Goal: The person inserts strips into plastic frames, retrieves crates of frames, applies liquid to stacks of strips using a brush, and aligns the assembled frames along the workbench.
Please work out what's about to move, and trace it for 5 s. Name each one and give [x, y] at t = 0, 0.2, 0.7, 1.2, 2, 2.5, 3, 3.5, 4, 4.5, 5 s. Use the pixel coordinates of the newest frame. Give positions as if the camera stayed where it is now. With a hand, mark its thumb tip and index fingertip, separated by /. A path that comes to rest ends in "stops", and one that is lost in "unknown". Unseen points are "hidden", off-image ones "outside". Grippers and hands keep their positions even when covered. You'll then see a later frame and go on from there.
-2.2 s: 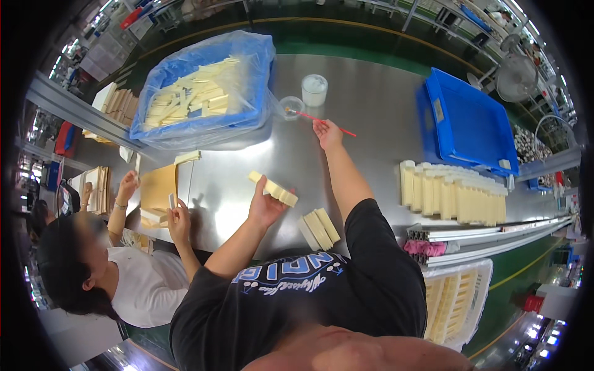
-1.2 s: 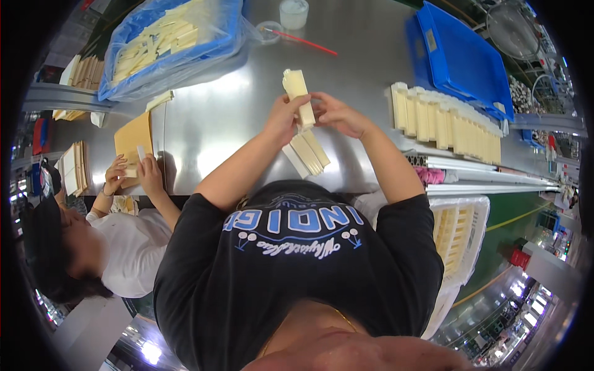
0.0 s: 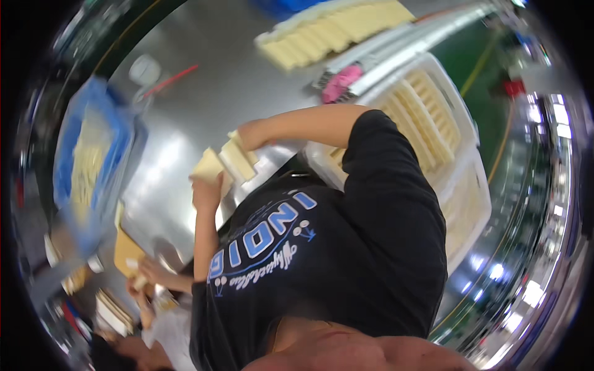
bundle of cream plastic frames: [429, 109] [429, 109] [433, 114] [430, 110] [421, 111] [421, 109] [422, 110] [422, 112] [423, 112] [436, 109] [452, 107]
left hand: [223, 174]/[188, 175] [203, 158]/[174, 156] [259, 128]/[247, 106] [406, 89]/[404, 72] [415, 93]/[402, 80] [415, 100]/[404, 73] [417, 94]/[403, 80] [419, 96]/[406, 77] [420, 97]/[403, 70] [428, 94]/[414, 68] [444, 93]/[424, 56]
right hand: [247, 148]/[252, 145] [258, 138]/[254, 128] [421, 124]/[429, 122] [441, 129]/[440, 131] [433, 123]/[432, 125] [436, 126]/[436, 128] [435, 127]/[436, 130] [433, 128]/[435, 131] [432, 130]/[444, 134] [449, 129]/[462, 132] [467, 129]/[483, 133]

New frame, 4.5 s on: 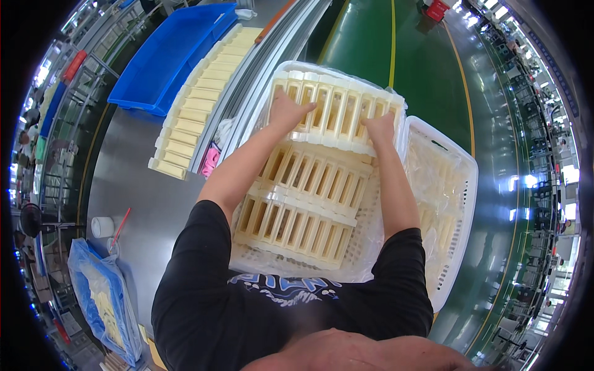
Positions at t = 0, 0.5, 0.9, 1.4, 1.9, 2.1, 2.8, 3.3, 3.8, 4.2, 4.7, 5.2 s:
bundle of cream plastic frames: [335, 110] [336, 100] [306, 79] [150, 147] [150, 227] [159, 227] [149, 222] [144, 229] [138, 231] stops
single cream plastic frame: hidden hidden hidden hidden hidden hidden hidden [134, 209] [156, 267] [156, 284] [162, 291] [150, 275]
single cream strip: [192, 259] [192, 259] [192, 259] [192, 259] [192, 259] [192, 259] [192, 259] [192, 259] [192, 259] [192, 259] [192, 258] [145, 279]
left hand: [312, 105]/[283, 90] [307, 100]/[263, 81] [269, 88]/[217, 78] [120, 189]/[102, 202] [139, 251]/[136, 262] [142, 248]/[140, 261] [125, 248]/[127, 252] [122, 251]/[122, 248] [159, 255]/[165, 259] [152, 276]/[158, 273] [159, 282]/[164, 275] [145, 271]/[150, 259]
right hand: [363, 119]/[382, 109] [371, 111]/[396, 97] [350, 91]/[374, 71] [172, 131]/[170, 106] [148, 215]/[144, 196] [156, 211]/[154, 198] [139, 198]/[141, 191] [138, 218]/[132, 217] [178, 273]/[174, 277] [172, 259]/[168, 259] [193, 253]/[188, 240] [151, 272]/[150, 268]

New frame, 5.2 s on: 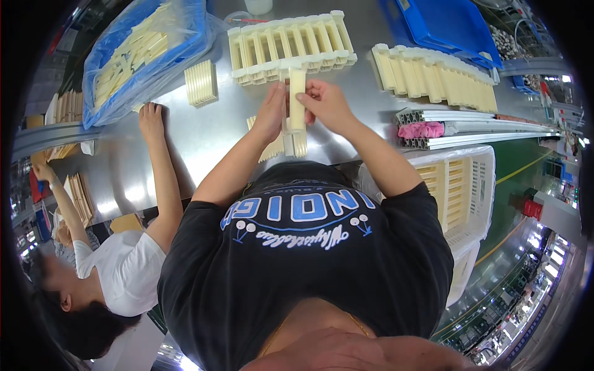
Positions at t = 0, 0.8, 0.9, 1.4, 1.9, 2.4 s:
single cream plastic frame: [293, 97] [291, 90] [289, 86] [409, 63] [446, 81] [443, 78]
single cream strip: [298, 97] [289, 86] [288, 82] [408, 63] [446, 83] [443, 80]
left hand: [281, 84]/[294, 82] [286, 82]/[291, 71] [287, 80]/[291, 71] [306, 92]/[311, 85] [279, 94]/[285, 90] [254, 68]/[259, 62]
right hand: [299, 97]/[297, 91] [298, 104]/[299, 76] [299, 106]/[298, 78] [403, 77]/[406, 62] [441, 93]/[444, 86] [388, 82]/[392, 71]

